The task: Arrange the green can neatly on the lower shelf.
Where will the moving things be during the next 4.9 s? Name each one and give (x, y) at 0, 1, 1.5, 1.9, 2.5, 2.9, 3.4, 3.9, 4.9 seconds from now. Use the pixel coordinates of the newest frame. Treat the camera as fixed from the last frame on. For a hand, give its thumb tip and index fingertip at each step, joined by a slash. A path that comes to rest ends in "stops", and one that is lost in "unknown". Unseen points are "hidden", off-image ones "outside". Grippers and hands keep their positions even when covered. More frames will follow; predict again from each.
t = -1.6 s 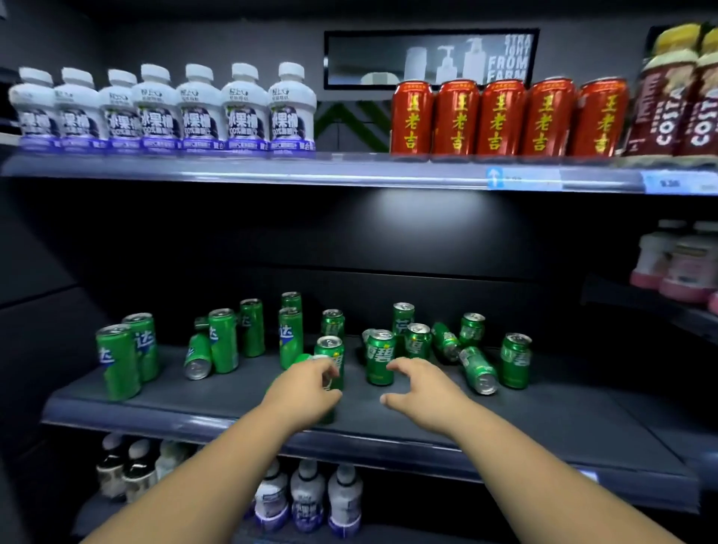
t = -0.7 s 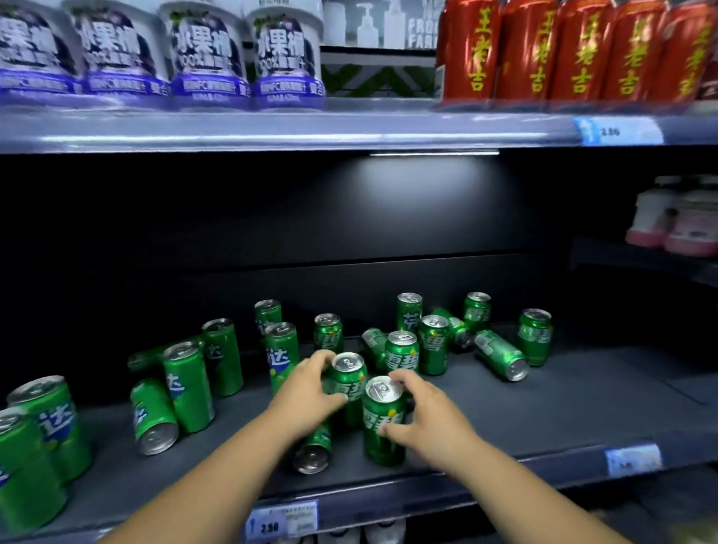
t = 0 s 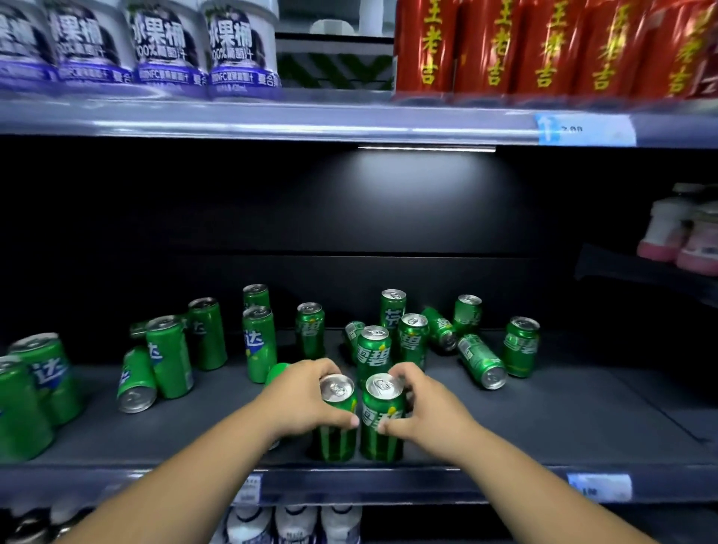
short green Sprite can: (383, 418) (386, 403) stops
short green Sprite can: (337, 418) (313, 405) stops
tall green Fanta can: (137, 380) (137, 380) (125, 368) (132, 368) (125, 377) (126, 376) (66, 406) (46, 404) (28, 401)
tall green Fanta can: (169, 357) (169, 357) (167, 356) (172, 356) (191, 366) (183, 369) (123, 395) (97, 400) (84, 399)
left hand: (358, 424)/(340, 387) (186, 394)/(163, 381) (153, 382)/(123, 372) (146, 388)/(124, 368) (121, 358)/(153, 330) (131, 367)/(154, 332) (53, 389)/(111, 355) (44, 388)/(96, 345) (51, 374)/(90, 344)
right hand: (376, 430)/(390, 383) (217, 372)/(233, 335) (134, 358)/(182, 324) (152, 350)/(175, 326) (175, 351)/(188, 330) (179, 359)/(177, 333) (116, 382)/(123, 356) (92, 386)/(103, 359) (93, 380)/(92, 355)

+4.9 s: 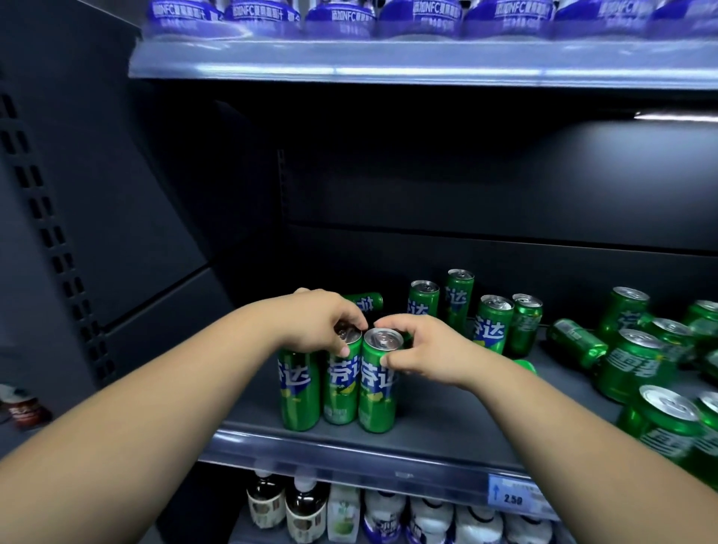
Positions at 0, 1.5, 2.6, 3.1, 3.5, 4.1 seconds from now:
tall green Fanta can: (342, 378) (349, 332) stops
tall green Fanta can: (379, 380) (382, 339) stops
tall green Fanta can: (423, 303) (424, 318) (441, 335) (351, 386) (340, 389) (337, 389)
tall green Fanta can: (491, 325) (491, 337) (495, 345) (406, 390) (382, 391) (376, 395)
left hand: (350, 351)/(370, 323) (422, 306)/(426, 281) (448, 315)/(453, 281) (361, 370)/(374, 326) (345, 372)/(351, 336) (343, 356)/(346, 330)
right hand: (382, 362)/(371, 335) (485, 324)/(477, 294) (503, 329)/(491, 281) (411, 381)/(398, 331) (381, 376)/(378, 342) (364, 376)/(387, 341)

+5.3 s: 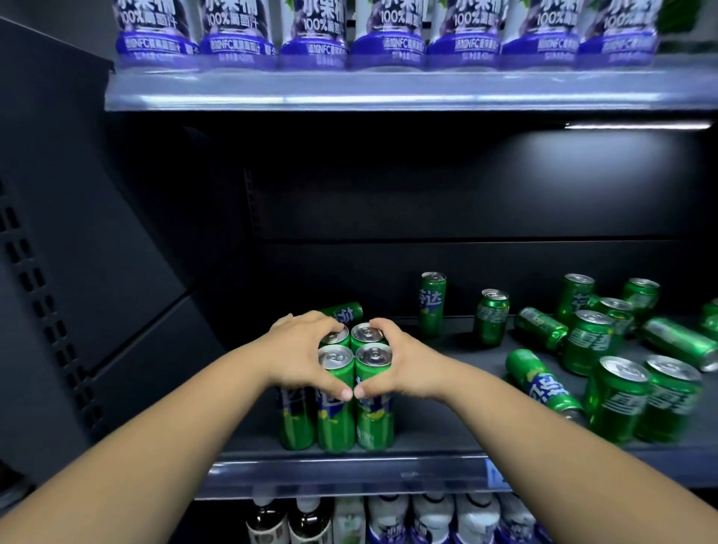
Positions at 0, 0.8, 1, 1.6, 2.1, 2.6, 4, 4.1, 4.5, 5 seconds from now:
tall green Fanta can: (335, 399) (326, 415) stops
tall green Fanta can: (544, 387) (544, 387) (544, 387) (575, 383) (513, 357) (505, 345) (471, 384) (470, 391) (476, 395) (474, 397)
tall green Fanta can: (432, 303) (432, 303) (432, 303) (432, 303) (432, 303) (433, 301) (423, 393) (421, 396) stops
left hand: (350, 398)/(344, 329) (486, 396)/(465, 310) (555, 433)/(522, 350) (540, 411)/(513, 346) (438, 312)/(434, 281) (430, 298)/(434, 261) (443, 373)/(428, 341) (444, 376)/(430, 341) (439, 378)/(427, 337) (439, 375)/(427, 334)
right hand: (354, 401)/(363, 326) (488, 393)/(514, 335) (531, 417)/(554, 353) (556, 412)/(567, 372) (516, 368)/(524, 323) (499, 335)/(496, 313) (464, 368)/(449, 344) (464, 376)/(446, 349) (474, 381)/(445, 348) (465, 395)/(452, 350)

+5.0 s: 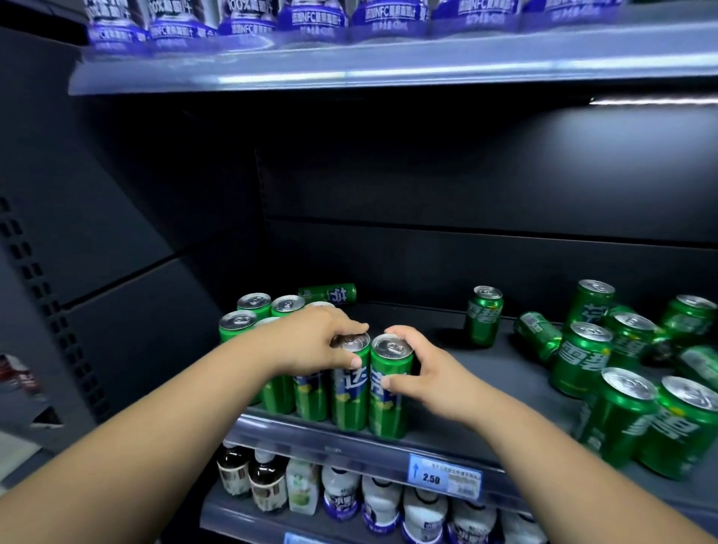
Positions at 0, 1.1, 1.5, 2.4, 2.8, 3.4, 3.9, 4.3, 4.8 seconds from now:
tall green Fanta can: (328, 294) (325, 291) (335, 295) (384, 280) (374, 313) (357, 319) (349, 315) (355, 317) (363, 318)
left hand: (362, 359)/(369, 319) (308, 293)/(319, 274) (315, 305)/(333, 283) (362, 297)/(393, 256) (350, 346)/(354, 293) (347, 348)/(352, 289) (339, 332)/(348, 281) (406, 322)/(415, 280) (518, 341)/(504, 323)
right hand: (383, 384)/(381, 338) (316, 341)/(336, 299) (288, 330)/(314, 286) (390, 263)/(405, 246) (351, 321)/(363, 299) (338, 318)/(354, 291) (331, 301)/(355, 281) (422, 303)/(435, 290) (593, 313)/(601, 277)

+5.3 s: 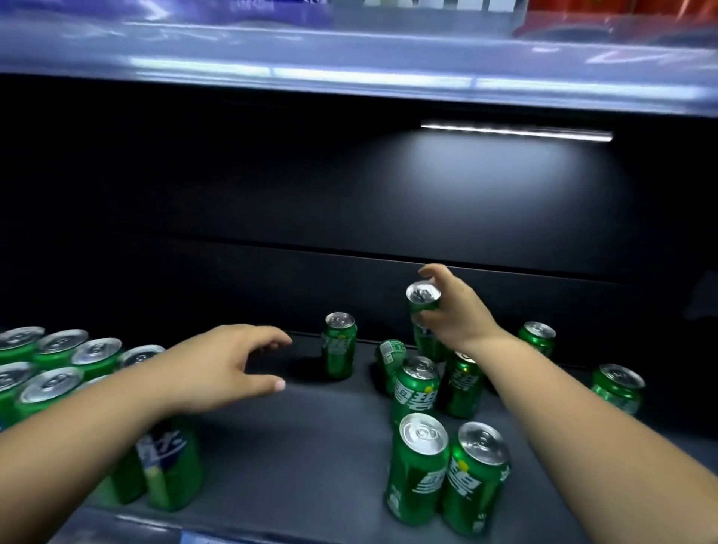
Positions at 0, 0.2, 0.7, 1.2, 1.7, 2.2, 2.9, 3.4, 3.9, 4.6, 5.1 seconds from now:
short green Sprite can: (475, 478) (475, 478) (475, 478) (475, 478) (475, 478) (475, 478) (475, 478) (472, 482) (467, 470) (459, 468) (447, 478)
short green Sprite can: (417, 469) (417, 469) (417, 469) (417, 469) (417, 469) (417, 469) (417, 469) (416, 475) (409, 470) (412, 477) (395, 487)
tall green Fanta can: (169, 460) (169, 460) (169, 460) (169, 460) (169, 460) (163, 446) (154, 440) stops
tall green Fanta can: (426, 320) (370, 315) (233, 381) (226, 367) (198, 366) (202, 365) (191, 386) stops
left hand: (286, 386)/(294, 342) (240, 381)/(248, 327) (118, 369)/(157, 345) (134, 362)/(169, 343) (132, 362)/(166, 346) (125, 375)/(162, 351) (240, 408)/(276, 365) (430, 498)/(437, 413) (421, 491)/(427, 422) (429, 520)/(427, 420) outside/(405, 450)
right hand: (417, 318)/(419, 277) (355, 300)/(365, 254) (199, 368)/(224, 323) (212, 353)/(200, 358) (152, 373)/(207, 344) (134, 494)/(178, 390) (235, 477)/(275, 395) (471, 500)/(484, 414) (477, 487)/(478, 413) (462, 496)/(469, 415) (444, 497)/(454, 428)

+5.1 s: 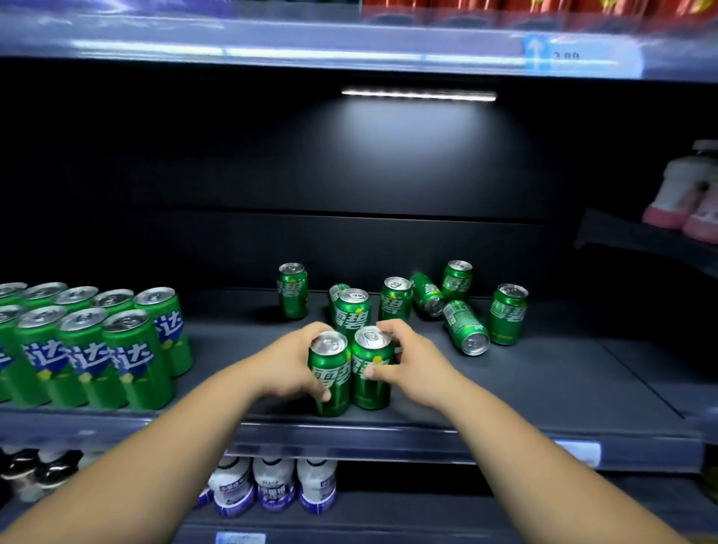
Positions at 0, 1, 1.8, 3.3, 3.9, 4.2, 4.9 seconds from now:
short green Sprite can: (372, 368) (360, 376) stops
short green Sprite can: (330, 374) (315, 374) stops
short green Sprite can: (293, 290) (293, 290) (293, 290) (315, 320) (325, 328) (325, 330) (316, 331)
short green Sprite can: (352, 311) (352, 311) (352, 311) (364, 322) (363, 324) (363, 328) (367, 334)
left hand: (327, 403)/(336, 346) (315, 398)/(320, 351) (309, 394)/(322, 350) (318, 325)/(322, 299) (328, 309)/(336, 314) (329, 315)/(337, 319) (344, 302)/(341, 309)
right hand: (363, 372)/(374, 329) (355, 383)/(362, 340) (355, 388)/(358, 346) (356, 323)/(358, 288) (350, 320)/(350, 313) (354, 326)/(352, 316) (397, 302)/(404, 285)

